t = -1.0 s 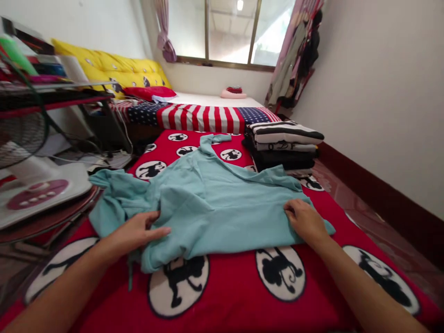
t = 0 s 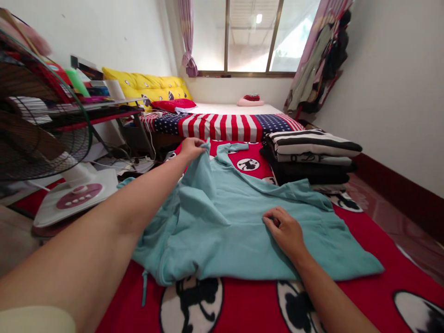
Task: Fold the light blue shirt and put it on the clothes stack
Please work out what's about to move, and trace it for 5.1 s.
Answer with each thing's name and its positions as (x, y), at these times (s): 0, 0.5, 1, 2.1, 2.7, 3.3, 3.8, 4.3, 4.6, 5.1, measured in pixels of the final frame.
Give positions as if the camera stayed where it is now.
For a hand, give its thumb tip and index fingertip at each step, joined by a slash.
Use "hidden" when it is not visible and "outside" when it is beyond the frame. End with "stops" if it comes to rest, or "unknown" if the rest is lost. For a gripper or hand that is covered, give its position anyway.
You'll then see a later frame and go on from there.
light blue hooded shirt: (229, 220) (223, 213) (226, 219) (227, 218) (221, 217) (216, 221) (212, 219) (214, 218) (210, 209) (208, 209)
left hand: (208, 143)/(205, 148) (228, 246)/(240, 230) (170, 296)/(161, 284) (161, 239)/(159, 239) (167, 253)/(162, 236) (190, 220)/(185, 202) (179, 257)/(195, 252) (204, 244)/(195, 246) (249, 230)/(258, 224) (253, 240)/(258, 221)
right hand: (265, 218)/(264, 221) (290, 205)/(277, 206) (274, 211)/(266, 213) (273, 213)/(267, 217) (260, 236)/(271, 234) (302, 170)/(303, 165) (333, 222)/(337, 218) (329, 220)/(329, 209) (258, 225)/(251, 211) (254, 233)/(249, 211)

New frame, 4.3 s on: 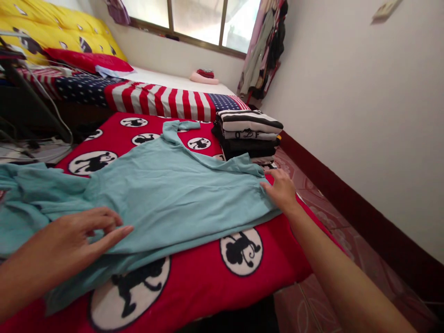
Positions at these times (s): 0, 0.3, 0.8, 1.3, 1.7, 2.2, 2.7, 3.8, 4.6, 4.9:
light blue hooded shirt: (158, 199) (154, 190) (153, 192) (177, 193) (178, 193) (177, 193) (178, 193) (171, 195) (171, 195) (146, 183)
left hand: (143, 226)/(135, 231) (196, 202)/(206, 197) (202, 211)/(207, 194) (202, 220)/(203, 198) (114, 263)/(127, 235) (78, 268)/(84, 252) (71, 243)/(71, 235) (166, 181)/(176, 183) (180, 176)/(185, 176) (182, 178)/(187, 179)
right hand: (260, 184)/(261, 176) (206, 197)/(199, 186) (203, 205)/(198, 187) (239, 205)/(237, 187) (227, 207)/(223, 197) (127, 249)/(106, 244) (118, 268)/(111, 273) (169, 201)/(167, 203) (179, 130)/(181, 128) (170, 119)/(171, 123)

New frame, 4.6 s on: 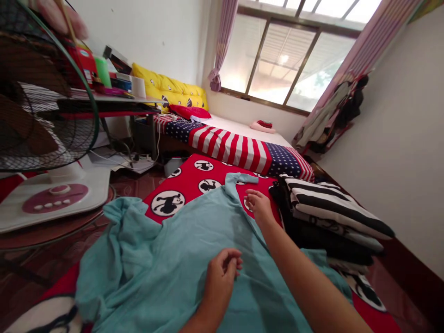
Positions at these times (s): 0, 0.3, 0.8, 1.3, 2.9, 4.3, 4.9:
light blue hooded shirt: (205, 254) (202, 248) (198, 257) (219, 298) (203, 281) (212, 307) (209, 291)
left hand: (239, 258)/(242, 257) (239, 261)/(243, 260) (222, 254)/(216, 235) (222, 267)/(217, 236) (193, 309)/(197, 291) (186, 227)/(186, 217) (192, 220)/(191, 209)
right hand: (247, 195)/(249, 193) (237, 175)/(235, 177) (237, 184)/(235, 184) (285, 271)/(276, 259) (362, 305)/(356, 294) (340, 299)/(341, 284) (356, 296)/(350, 278)

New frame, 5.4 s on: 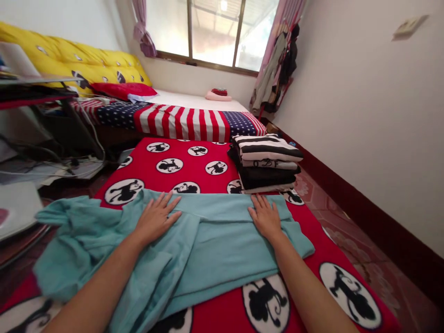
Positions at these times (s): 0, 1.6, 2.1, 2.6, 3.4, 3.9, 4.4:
light blue hooded shirt: (184, 245) (182, 255) (194, 247) (194, 249) (197, 245) (191, 249) (187, 248)
left hand: (179, 212)/(180, 198) (159, 225)/(164, 227) (183, 203)/(184, 198) (225, 227)/(223, 207) (141, 219)/(144, 209) (138, 212)/(145, 208) (177, 223)/(179, 205)
right hand: (251, 208)/(252, 196) (279, 310)/(280, 279) (267, 205)/(269, 193) (230, 214)/(231, 200) (207, 249)/(203, 232) (203, 237)/(195, 240) (200, 241)/(194, 225)

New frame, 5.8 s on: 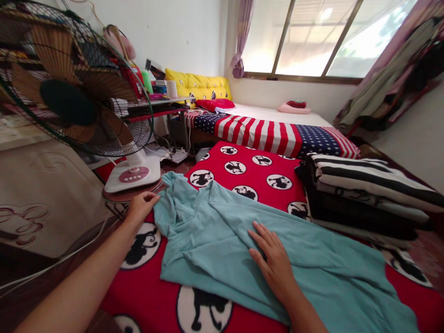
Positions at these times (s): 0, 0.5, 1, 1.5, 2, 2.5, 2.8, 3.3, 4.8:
light blue hooded shirt: (239, 250) (253, 251) (270, 261) (269, 259) (271, 258) (269, 258) stops
left hand: (162, 196)/(158, 197) (196, 191)/(206, 194) (232, 233)/(245, 236) (251, 237)/(256, 242) (263, 261)/(265, 259) (222, 247)/(221, 240) (217, 253)/(202, 249) (254, 277)/(256, 272) (245, 270)/(239, 260)
right hand: (250, 248)/(247, 232) (257, 245)/(253, 230) (287, 240)/(287, 227) (273, 239)/(274, 242) (274, 258)/(271, 251) (286, 236)/(279, 232) (273, 242)/(272, 232) (291, 234)/(292, 239) (276, 259)/(275, 255)

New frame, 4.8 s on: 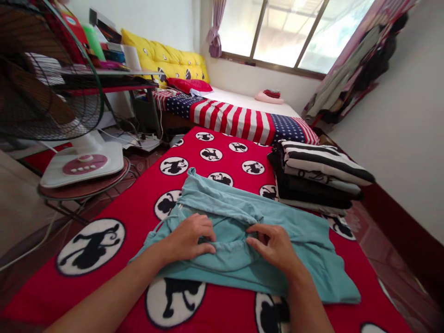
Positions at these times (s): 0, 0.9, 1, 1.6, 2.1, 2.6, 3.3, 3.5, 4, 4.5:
light blue hooded shirt: (239, 239) (235, 238) (235, 236) (233, 237) (237, 234) (237, 240) (239, 238) (225, 233) (192, 230) (207, 232)
left hand: (218, 252)/(213, 243) (246, 240)/(253, 214) (258, 247)/(265, 221) (260, 249)/(263, 223) (259, 253)/(266, 232) (221, 219)/(227, 210) (256, 256)/(260, 228) (199, 205)/(214, 193) (176, 205)/(177, 189) (212, 216)/(210, 194)
right hand: (248, 238)/(247, 234) (267, 222)/(269, 229) (293, 221)/(292, 226) (311, 233)/(323, 243) (328, 241)/(324, 243) (268, 231)/(271, 225) (333, 239)/(321, 235) (271, 213)/(273, 198) (213, 214)/(213, 201) (219, 203)/(224, 192)

